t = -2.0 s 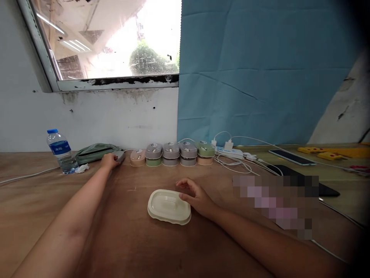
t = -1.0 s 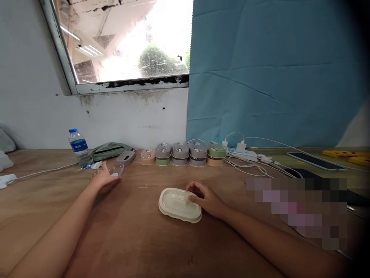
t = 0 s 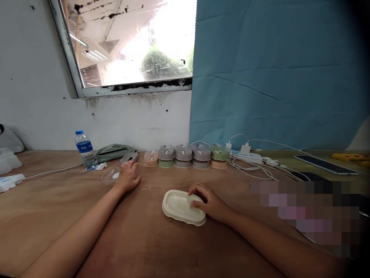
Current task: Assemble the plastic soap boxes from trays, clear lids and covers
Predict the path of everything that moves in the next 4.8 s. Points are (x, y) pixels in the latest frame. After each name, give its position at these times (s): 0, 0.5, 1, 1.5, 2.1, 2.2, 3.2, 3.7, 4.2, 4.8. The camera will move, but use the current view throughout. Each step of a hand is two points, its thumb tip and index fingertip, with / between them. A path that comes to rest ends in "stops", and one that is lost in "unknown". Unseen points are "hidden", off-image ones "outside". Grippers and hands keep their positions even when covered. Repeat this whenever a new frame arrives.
cream soap box tray: (184, 208) (183, 207) (187, 196) (189, 191) (174, 183) (165, 182) (146, 159) (146, 159) (143, 160) (143, 160)
pink slotted soap box cover: (151, 158) (151, 158) (150, 175) (188, 212) (188, 208) stops
clear soap box lid: (151, 154) (152, 155) (151, 171) (188, 208) (188, 203) (188, 203) (188, 203) (188, 202) (189, 202) (193, 188)
left hand: (139, 177)/(137, 165) (155, 164)/(148, 154) (149, 188)/(147, 171) (170, 215)/(172, 177) (163, 198)/(167, 192) (158, 192)/(161, 187) (147, 164)/(147, 165) (151, 165)/(151, 163) (184, 230)/(190, 202) (177, 208)/(187, 209)
right hand: (191, 201)/(190, 196) (193, 223)/(184, 198) (194, 215)/(190, 182) (198, 207)/(200, 178) (195, 195)/(198, 174) (195, 193)/(198, 174) (196, 194)/(194, 190) (196, 200)/(193, 190) (202, 218)/(192, 188) (215, 184)/(200, 186)

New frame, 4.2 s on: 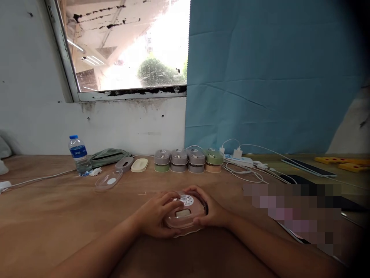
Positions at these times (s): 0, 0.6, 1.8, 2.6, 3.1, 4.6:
clear soap box lid: (185, 207) (189, 193) (108, 166) (113, 177) stops
left hand: (179, 236)/(186, 206) (173, 213)/(183, 214) (110, 174)/(111, 172) (113, 183)/(113, 183) (113, 186)/(114, 184) (113, 186)/(114, 184)
right hand: (197, 223)/(188, 193) (209, 188)/(196, 190) (202, 184)/(198, 185) (200, 184)/(198, 185) (197, 187)/(196, 189) (195, 189)/(196, 195)

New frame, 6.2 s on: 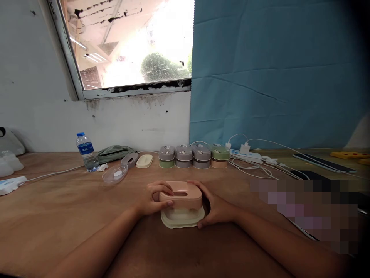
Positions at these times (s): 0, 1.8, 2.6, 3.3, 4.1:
pink slotted soap box cover: (180, 195) hidden (133, 151) stops
cream soap box tray: (183, 217) (183, 208) (184, 207) (155, 170) (146, 157)
right hand: (202, 229)/(189, 182) (205, 226)/(189, 189) (201, 219)/(191, 188) (197, 206)/(189, 189) (197, 214)/(189, 204)

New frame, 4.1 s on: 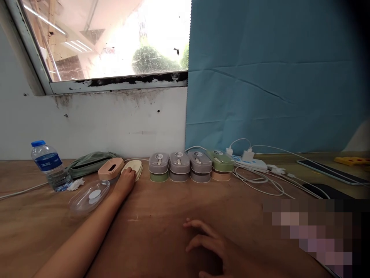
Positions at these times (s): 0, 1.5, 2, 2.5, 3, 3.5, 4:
grey slotted soap box cover: (159, 163) (159, 163) (159, 163) (159, 163) (161, 162) (156, 179) (184, 261)
clear soap box lid: (159, 159) (159, 159) (159, 159) (159, 159) (161, 158) (155, 173) (183, 259)
left hand: (136, 174)/(136, 177) (132, 171)/(131, 166) (120, 170)/(109, 164) (122, 160)/(111, 155) (166, 167)/(155, 156) (158, 185)/(144, 172) outside/(170, 226)
right hand: outside/(190, 255) (205, 277)/(190, 255) (203, 276)/(190, 254) outside/(190, 255) outside/(189, 255) (205, 263)/(191, 240) (204, 277)/(191, 212)

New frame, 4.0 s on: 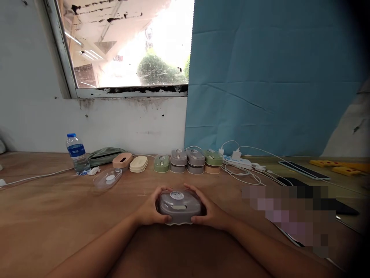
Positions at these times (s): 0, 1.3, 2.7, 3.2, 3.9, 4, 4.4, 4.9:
grey slotted soap box cover: (180, 208) (185, 222) stops
clear soap box lid: (179, 201) (192, 189) (180, 196) (112, 176) (110, 179) (110, 179) (111, 179) (113, 180)
cream soap box tray: (180, 221) (185, 229) stops
left hand: (171, 222)/(171, 191) (167, 205)/(178, 196) (176, 209)/(178, 209) (115, 169)/(114, 169) (112, 178)/(112, 178) (112, 178)/(113, 179) (112, 179)/(113, 178) (126, 175)/(123, 160)
right hand: (192, 220)/(187, 186) (205, 179)/(199, 186) unknown

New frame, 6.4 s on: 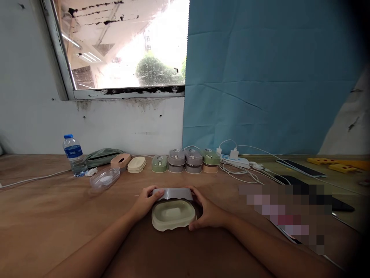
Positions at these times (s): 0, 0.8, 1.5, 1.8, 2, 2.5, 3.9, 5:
grey slotted soap box cover: (173, 194) (175, 197) (172, 185) (128, 148) (125, 151) (125, 154) (121, 157) (121, 157)
cream soap box tray: (173, 215) (171, 219) (171, 219) (171, 219) (171, 219) (171, 219) (172, 218) (139, 162)
left hand: (164, 190)/(159, 198) (165, 204)/(165, 198) (160, 201)/(164, 190) (129, 155)/(126, 152) (125, 154)/(122, 151) (125, 158)/(123, 157) (151, 234)/(163, 232) (138, 164)/(138, 165)
right hand: (192, 230)/(184, 188) (190, 208)/(188, 190) (192, 195)/(192, 174) (193, 193)/(190, 182) (191, 195)/(189, 192) (191, 196)/(191, 196) stops

